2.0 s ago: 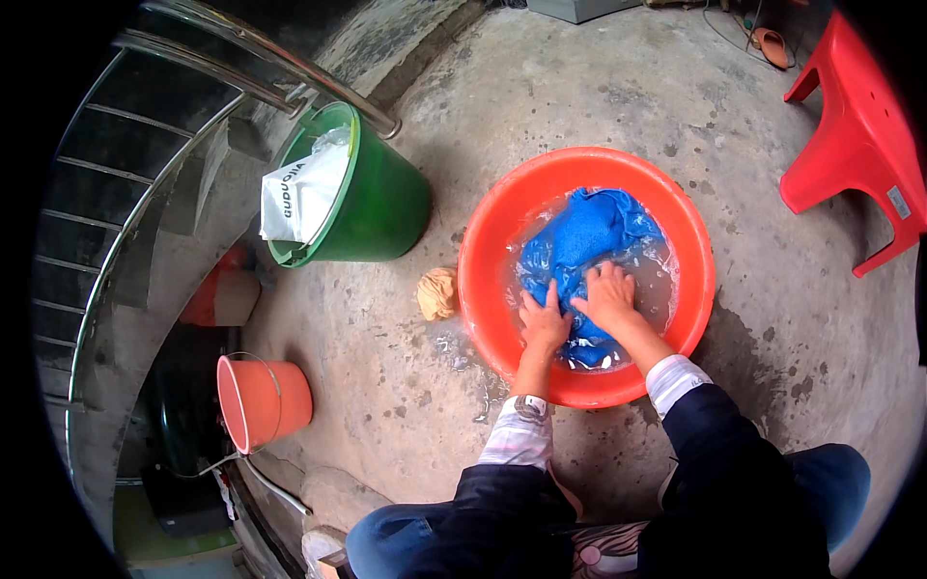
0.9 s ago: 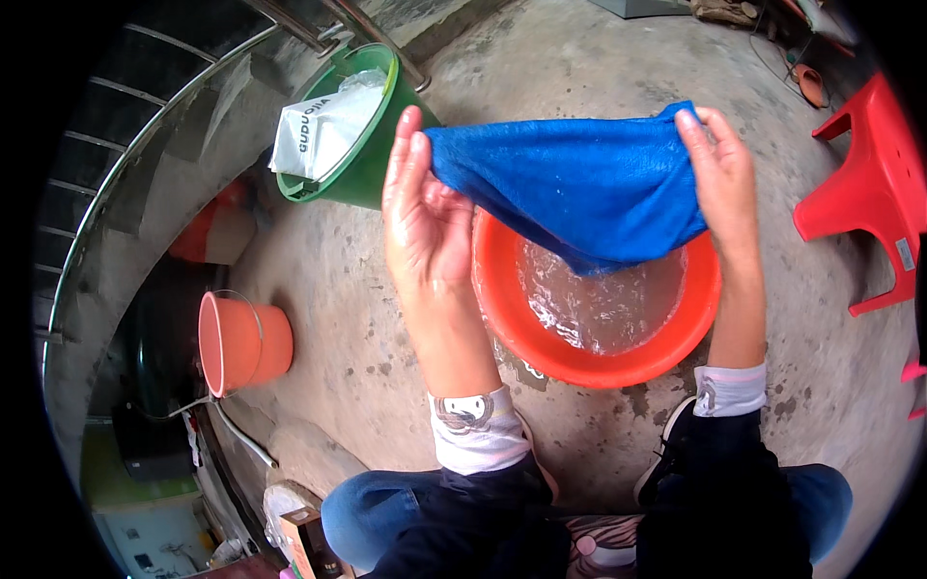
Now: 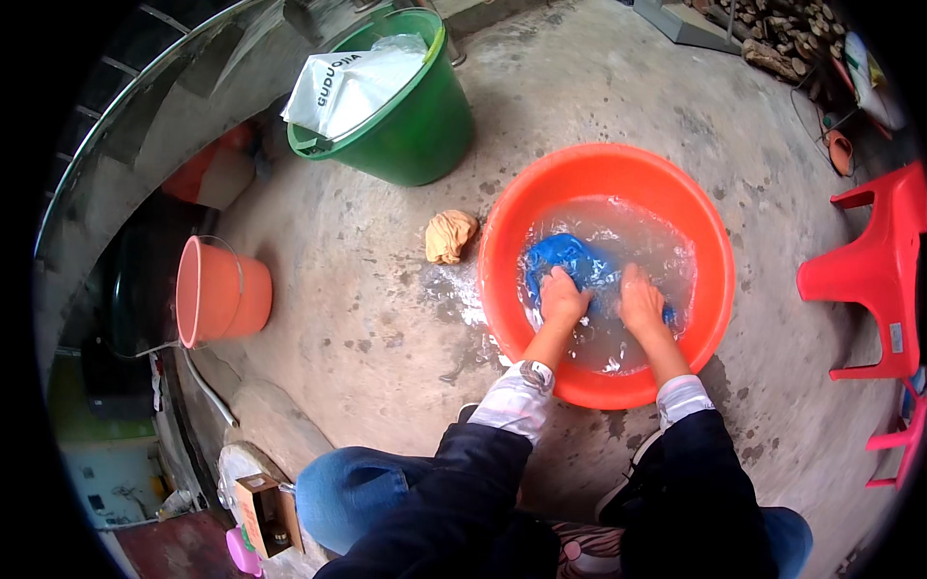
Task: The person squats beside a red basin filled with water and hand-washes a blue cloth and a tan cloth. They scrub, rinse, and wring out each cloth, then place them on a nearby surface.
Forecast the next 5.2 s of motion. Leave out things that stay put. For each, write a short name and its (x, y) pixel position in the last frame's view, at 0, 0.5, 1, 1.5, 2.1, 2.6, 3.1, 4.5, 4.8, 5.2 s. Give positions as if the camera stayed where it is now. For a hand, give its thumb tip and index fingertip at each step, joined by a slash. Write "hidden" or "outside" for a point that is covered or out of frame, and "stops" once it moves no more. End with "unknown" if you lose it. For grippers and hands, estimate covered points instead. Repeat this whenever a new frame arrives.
blue cloth: (577, 271) (611, 281) (611, 185) (602, 264) (603, 259) (616, 236) (611, 238) (707, 188) (692, 212) (725, 199)
left hand: (587, 293)/(558, 272) (572, 237)/(576, 239) (455, 108)/(455, 104) (565, 260)/(559, 268) (579, 309)/(567, 301) (566, 136)/(583, 151) (543, 177)/(534, 198) (847, 91)/(797, 48) (704, 83)/(707, 91) (631, 187)/(684, 202)
right hand: (620, 299)/(634, 272) (645, 249)/(645, 254) (820, 180)/(814, 158) (637, 251)/(645, 257) (619, 323)/(631, 309) (723, 180)/(726, 152) (696, 209)/(694, 196) (720, 260)/(744, 182) (728, 213)/(728, 188) (737, 198)/(747, 121)

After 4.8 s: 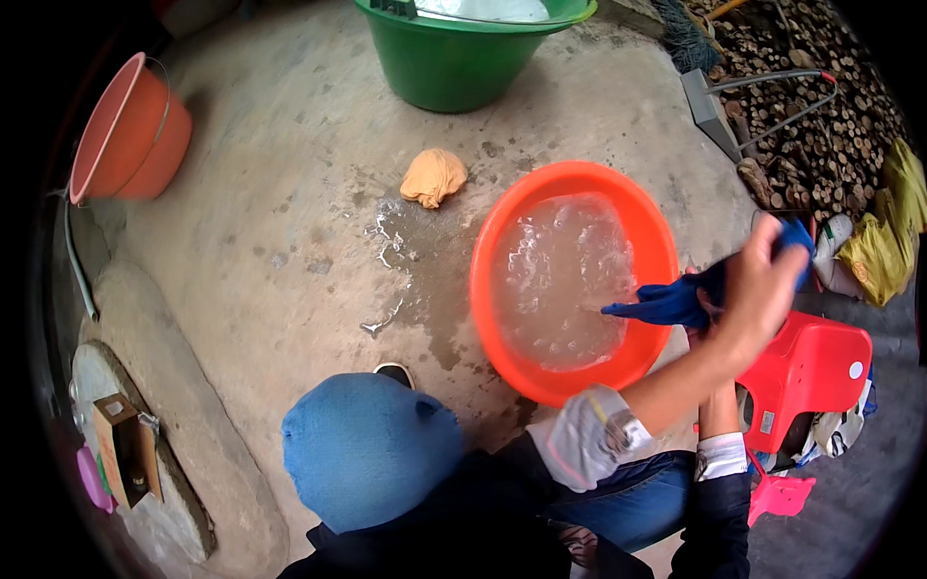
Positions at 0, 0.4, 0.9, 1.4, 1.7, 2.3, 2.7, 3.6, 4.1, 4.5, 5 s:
blue cloth: (702, 292) (718, 292) (697, 314) (735, 310) (756, 309) (728, 331) (726, 327) (777, 362) (764, 364) (749, 357) (723, 347)
left hand: (792, 256)/(787, 256) (647, 238)/(676, 270) (681, 253)/(703, 272) (712, 268)/(703, 266) (746, 293)/(737, 270) (745, 277)/(745, 271) (747, 357)/(703, 282) (785, 350)/(791, 357) (775, 395)/(761, 338) (754, 388)/(734, 335) (736, 370)/(710, 332)
right hand: (713, 301)/(711, 279) (740, 304)/(766, 261) (692, 337)/(726, 277) (732, 318)/(761, 301) (768, 305)/(752, 290) (733, 284)/(720, 283) (751, 287)/(730, 286) (812, 335)/(796, 310) (790, 337)/(782, 324) (752, 330)/(759, 319) (715, 312)/(726, 310)

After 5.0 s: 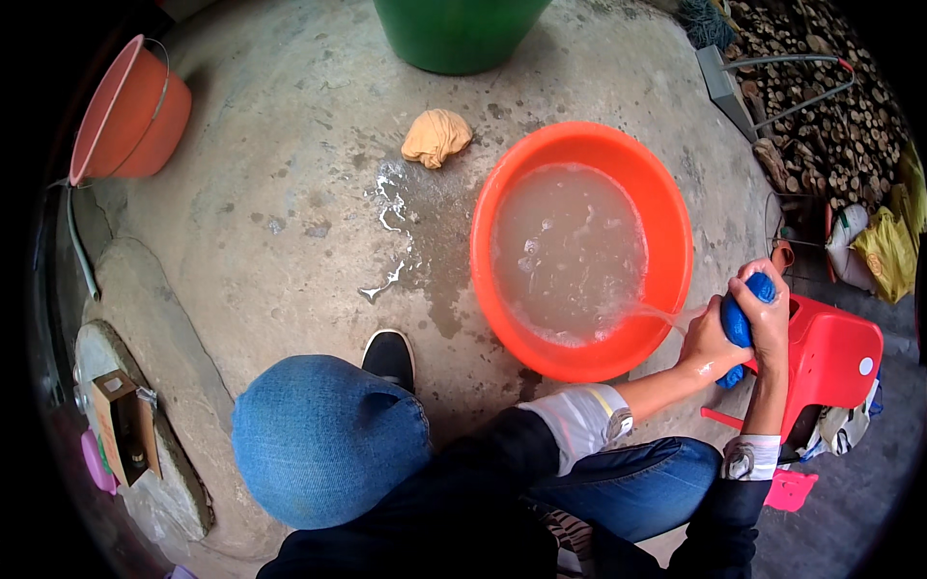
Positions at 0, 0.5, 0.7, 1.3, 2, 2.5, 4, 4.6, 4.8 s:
blue cloth: (740, 321) (715, 306) (724, 299) (765, 327) (770, 341) (753, 314) (737, 313) (743, 340) (708, 397)
tan cloth: (436, 138) (436, 138) (436, 138) (436, 138) (436, 138) (436, 138) (457, 138) (495, 126) (688, 237)
left hand: (753, 347)/(726, 305) (728, 333)/(698, 290) (728, 335)/(699, 274) (780, 318)/(779, 340) (785, 354)/(778, 339) (766, 339)/(732, 296) (476, 158)/(451, 126) (466, 130)/(463, 105) (551, 224)/(573, 174)
right hand: (733, 282)/(744, 280) (715, 270)/(723, 271) (724, 260)/(736, 270) (794, 280)/(761, 266) (793, 294)/(791, 289) (772, 273)/(769, 275) (735, 289)/(762, 257) (721, 361)/(770, 292) (678, 414)/(731, 336)

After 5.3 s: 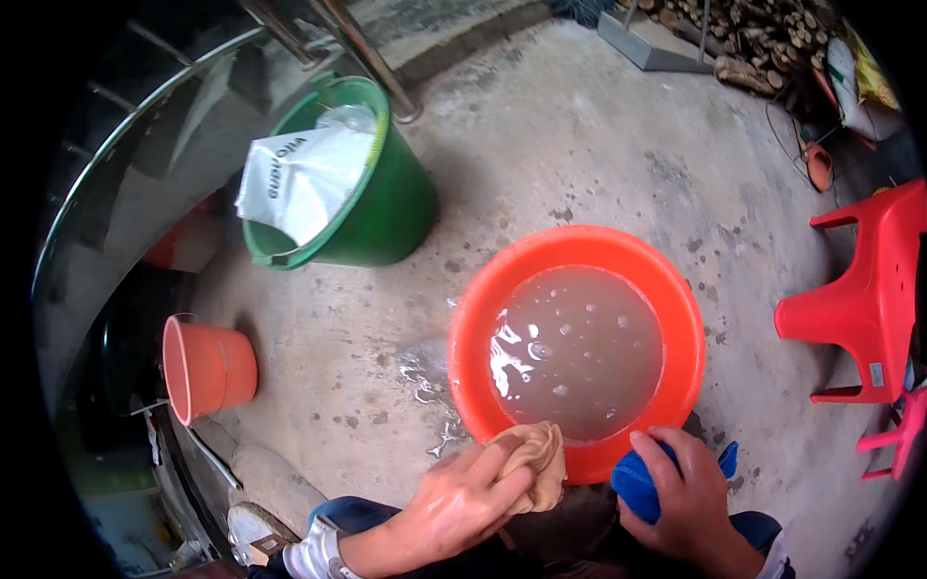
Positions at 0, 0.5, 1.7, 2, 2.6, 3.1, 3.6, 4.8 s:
blue cloth: (645, 481) (555, 506) hidden hidden hidden hidden hidden hidden
tan cloth: (532, 463) (548, 451) hidden hidden hidden hidden hidden hidden
left hand: (516, 493)/(529, 461) (535, 493)/(542, 458) unknown
right hand: (622, 501)/(634, 442) (532, 524)/(551, 456) unknown

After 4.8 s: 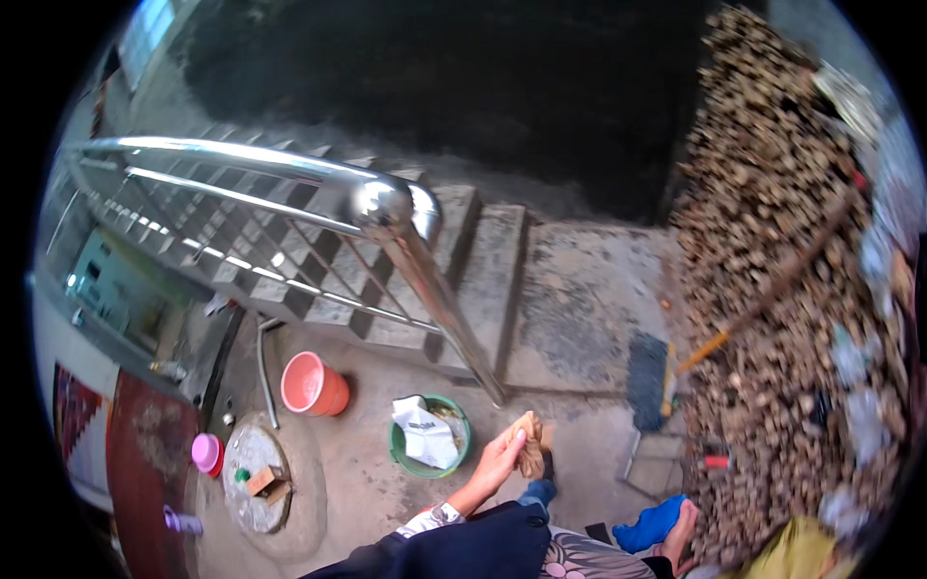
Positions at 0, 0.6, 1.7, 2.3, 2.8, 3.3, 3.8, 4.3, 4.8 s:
blue cloth: (650, 525) (577, 336) (594, 125) (597, 108) (602, 94) (608, 72) (590, 92) (628, 101) hidden
tan cloth: (530, 444) (546, 329) (560, 114) (554, 120) (609, 108) (609, 100) (609, 91) (609, 83) (594, 46)
left hand: (521, 431)/(531, 421) (573, 352)/(549, 322) (555, 118)/(555, 118) (567, 114)/(571, 128) (572, 95)/(573, 101) (576, 67)/(574, 74) (597, 84)/(595, 93) (632, 90)/(630, 93) (593, 45)/(589, 41)
right hand: (688, 503)/(682, 501) (590, 306)/(585, 304) (611, 123)/(606, 121) (611, 99)/(606, 106) (630, 81)/(629, 87) (638, 65)/(634, 67) (620, 112)/(621, 117) (611, 107)/(606, 110) unknown

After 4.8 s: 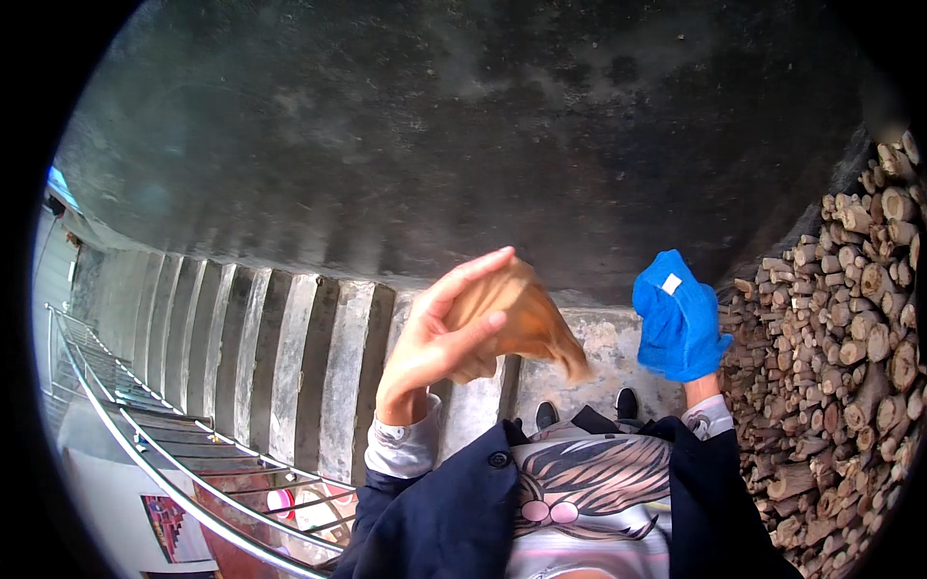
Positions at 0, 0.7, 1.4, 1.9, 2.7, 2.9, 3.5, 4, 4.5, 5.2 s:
blue cloth: hidden hidden hidden hidden (652, 333) (674, 323) (846, 122) (715, 28) hidden hidden
tan cloth: (516, 316) (492, 316) (590, 337) (476, 328) (472, 269) (441, 280) (343, 199) (349, 66) outside hidden
left hand: (510, 319)/(508, 257) (489, 240)/(495, 177) (544, 331)/(543, 315) (486, 302)/(476, 293) (429, 291)/(444, 255) (421, 268)/(432, 244) (343, 189)/(321, 184) (411, 24)/(382, 11) unknown

